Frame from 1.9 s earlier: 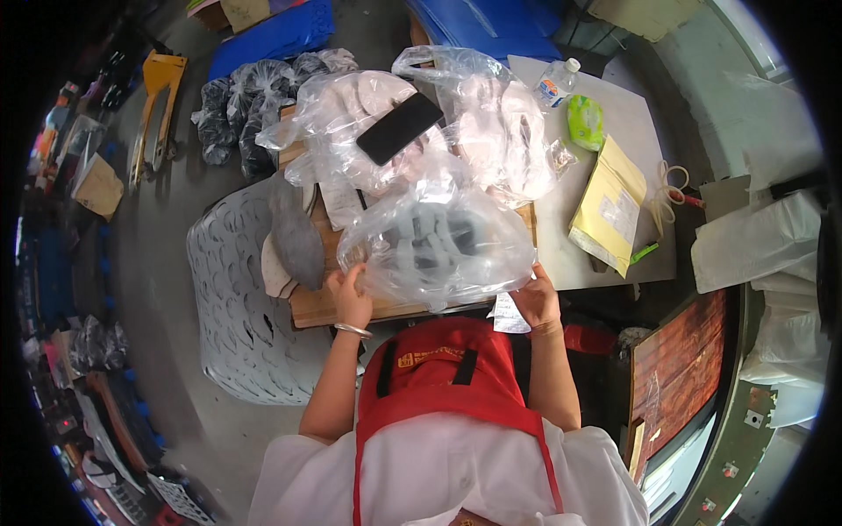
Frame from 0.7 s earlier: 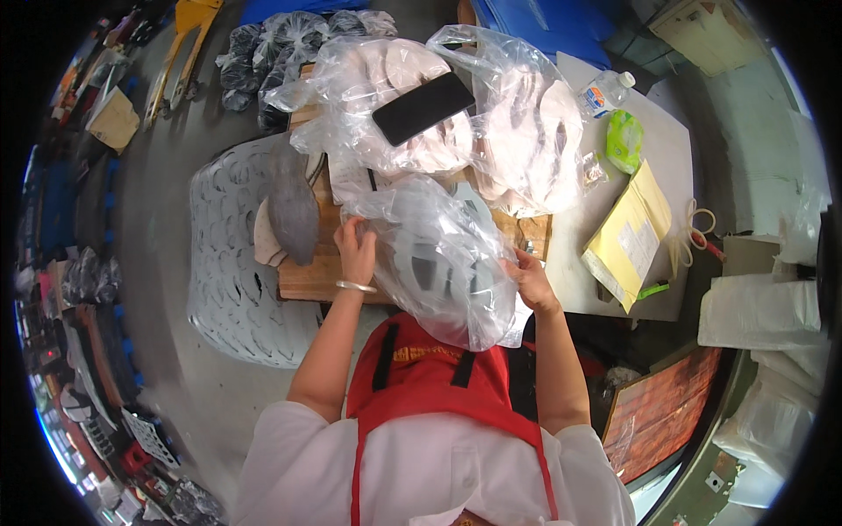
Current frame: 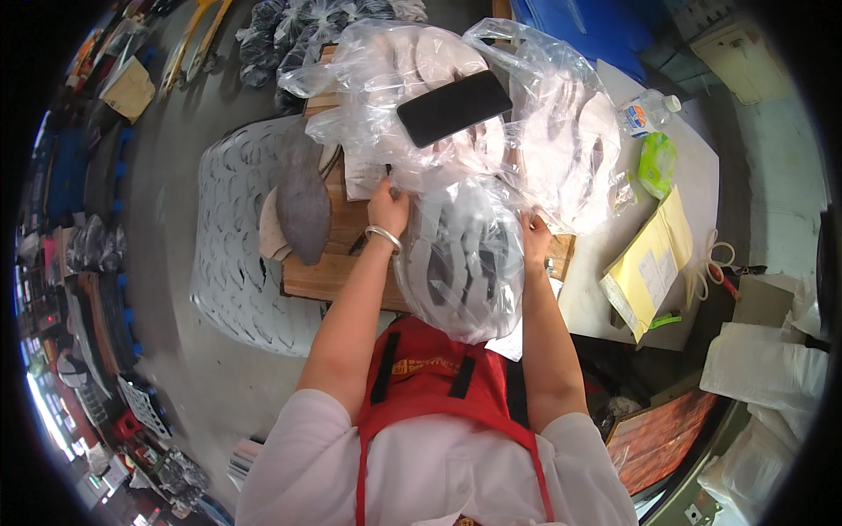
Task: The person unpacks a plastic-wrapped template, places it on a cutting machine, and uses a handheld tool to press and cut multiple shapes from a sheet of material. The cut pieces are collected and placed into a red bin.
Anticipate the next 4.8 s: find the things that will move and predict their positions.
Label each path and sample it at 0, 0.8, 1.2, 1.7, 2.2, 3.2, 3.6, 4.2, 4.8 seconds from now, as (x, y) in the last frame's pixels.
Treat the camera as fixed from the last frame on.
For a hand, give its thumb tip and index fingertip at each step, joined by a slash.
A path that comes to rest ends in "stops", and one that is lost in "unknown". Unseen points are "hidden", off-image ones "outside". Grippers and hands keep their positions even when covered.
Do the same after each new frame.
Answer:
clear plastic bag of gray cut pieces: (460, 258) (457, 259) (457, 255) (463, 254) (484, 244) (445, 327) (443, 269) (446, 267) (442, 262)
left hand: (408, 188)/(397, 180) (398, 261)/(400, 253) (403, 252)/(395, 253) (408, 213)/(403, 218) (431, 217)/(433, 233) (425, 283)/(426, 283) (405, 293)/(405, 297) (421, 229)/(404, 193) (458, 285)/(452, 241)
right hand: (521, 208)/(518, 226) (526, 264)/(515, 267) (520, 267)/(515, 276) (520, 237)/(516, 243) (534, 232)/(522, 222) (504, 294)/(501, 307) (487, 304)/(483, 298) (500, 211)/(509, 198) (478, 196)/(484, 203)

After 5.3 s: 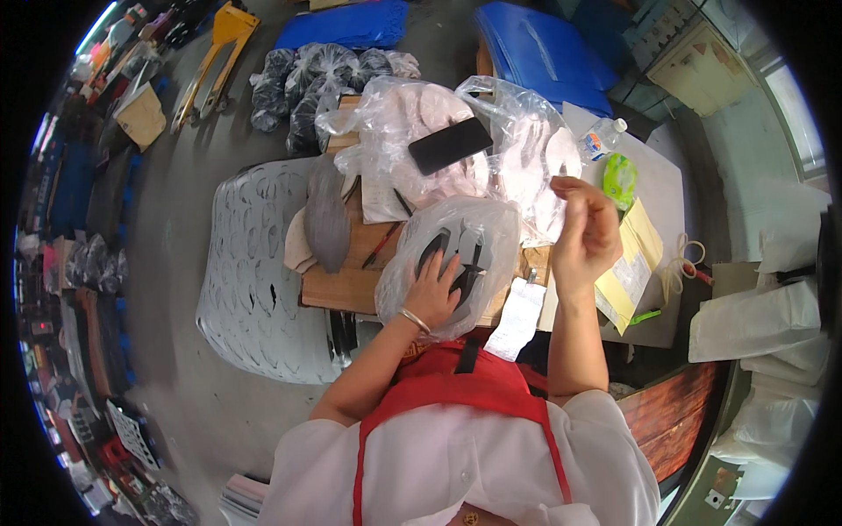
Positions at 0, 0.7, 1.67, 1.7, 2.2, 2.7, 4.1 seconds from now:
clear plastic bag of gray cut pieces: (449, 267) (441, 276) (454, 270) (454, 271) (455, 357) (420, 325) (683, 259)
left hand: (455, 294)/(457, 258) (401, 343)/(405, 334) (403, 347)/(401, 334) (402, 348)/(401, 335) (438, 323)/(474, 308) (481, 282)/(470, 236) (692, 105)/(676, 148)
right hand: (555, 203)/(551, 192) (486, 230)/(479, 218) (554, 212)/(526, 187) (558, 212)/(535, 182) (446, 365)/(417, 262) (431, 298)/(421, 273) (609, 388)/(605, 383)

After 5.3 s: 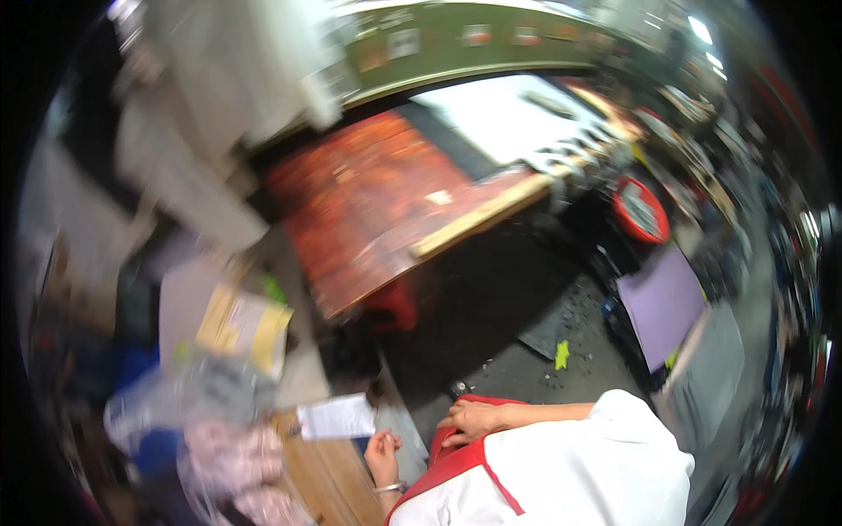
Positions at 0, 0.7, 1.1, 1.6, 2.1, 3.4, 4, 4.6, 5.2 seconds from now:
gray sole-shaped cutting die: (546, 103) (546, 103) (546, 103) (542, 109) (560, 99) (600, 115) stops
large gray material sheet: (507, 118) (507, 118) (507, 118) (518, 142) (519, 130) (569, 110) (513, 106) (526, 164) (509, 144)
left hand: (386, 436)/(387, 432) (541, 277)/(541, 272) (573, 213)/(579, 208) (579, 173)/(579, 170) (618, 168)/(614, 161) (642, 116)/(637, 107) outside (478, 172)/(479, 189) (472, 146)/(472, 156)
right hand: (447, 443)/(440, 426) (580, 324)/(577, 318) (604, 189)/(603, 189) (547, 134)/(549, 116) (567, 113)/(562, 109) (576, 103)/(574, 77) (613, 116)/(614, 120) (630, 160)/(629, 164) (604, 112)/(601, 124)

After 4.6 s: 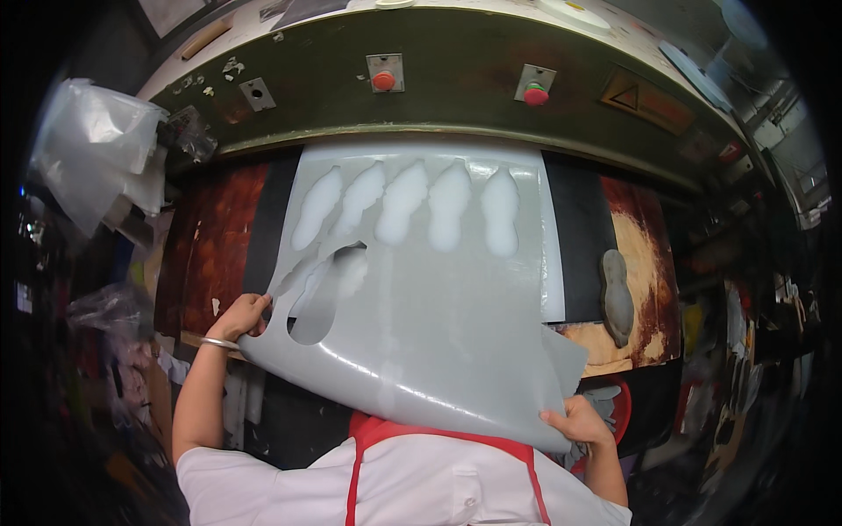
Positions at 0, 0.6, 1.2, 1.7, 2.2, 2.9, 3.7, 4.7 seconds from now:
gray sole-shaped cutting die: (617, 297) (617, 297) (617, 297) (617, 297) (617, 297) (617, 297) (604, 247) (363, 223)
large gray material sheet: (414, 296) (437, 247) (422, 229) (427, 243) (421, 207) stops
left hand: (268, 299)/(267, 314) (277, 267)/(290, 271) (283, 195)/(288, 208) (293, 247)/(278, 244) (456, 348)/(453, 321) (435, 313)/(430, 292) (499, 326)/(494, 304) (332, 270)/(318, 248)
right hand: (543, 417)/(541, 416) (614, 300)/(598, 310) (549, 238)/(569, 223) (465, 318)/(487, 284) (694, 278)/(706, 276) (741, 233)/(754, 232) (590, 296)/(612, 258) (371, 271)/(390, 212)

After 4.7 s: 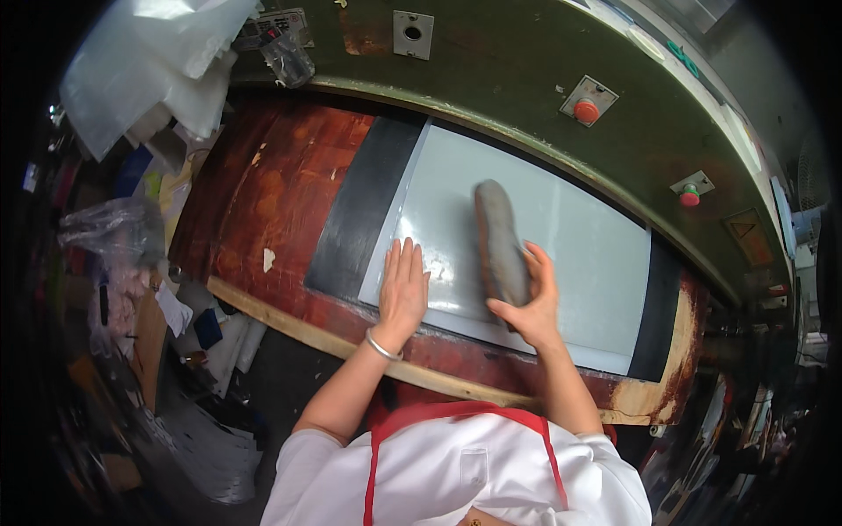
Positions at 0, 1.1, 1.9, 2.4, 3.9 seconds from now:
gray sole-shaped cutting die: (501, 250) hidden (460, 171) (495, 207) (540, 205)
worn red-brown wooden sliding press table: (454, 359) (516, 215) (495, 273) (456, 324) (507, 252)
left hand: (421, 274)/(414, 244) (447, 193)/(444, 192) (420, 226)/(418, 219) (397, 252)/(399, 229) (435, 231)/(428, 237)
right hand: (489, 304)/(524, 244) (687, 191)/(715, 218) (545, 223)/(556, 207) (483, 259)/(523, 206) (569, 283)/(569, 283)

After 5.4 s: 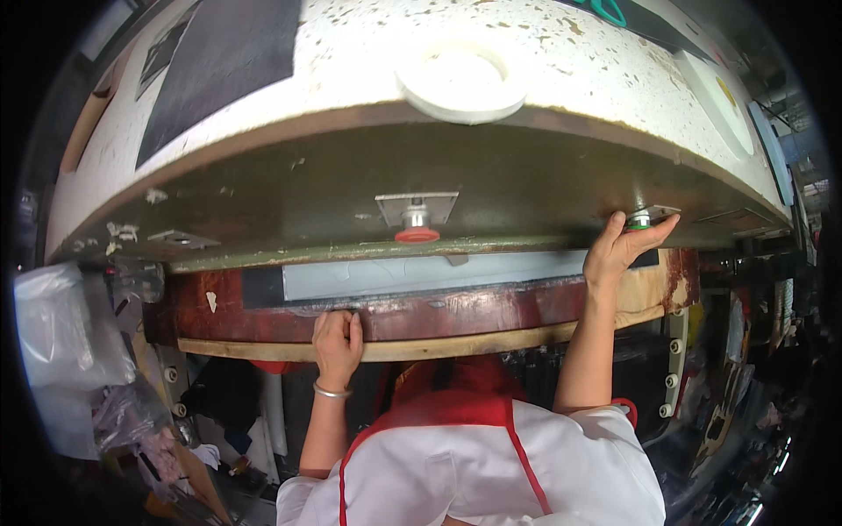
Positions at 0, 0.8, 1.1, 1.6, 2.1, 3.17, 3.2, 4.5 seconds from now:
gray sole-shaped cutting die: (457, 259) (457, 259) (435, 302) (505, 314) (509, 262) (499, 295) (498, 298) hidden
worn red-brown wooden sliding press table: (441, 318) (438, 360) (429, 411) (434, 422) (454, 331) (441, 396) (443, 401) (538, 259)
left hand: (356, 318)/(351, 324) (368, 359)/(362, 368) (379, 416)/(373, 423) (385, 428)/(379, 433) (358, 334)/(353, 344) (370, 400)/(366, 407) (373, 408)/(368, 414) (324, 277)/(312, 273)
right hand: (612, 210)/(671, 220) (525, 338)/(528, 331) (430, 351)/(468, 309) (493, 358)/(542, 318) (615, 198)/(673, 210) (491, 321)/(529, 288) (481, 325)/(521, 290) (571, 185)/(646, 192)

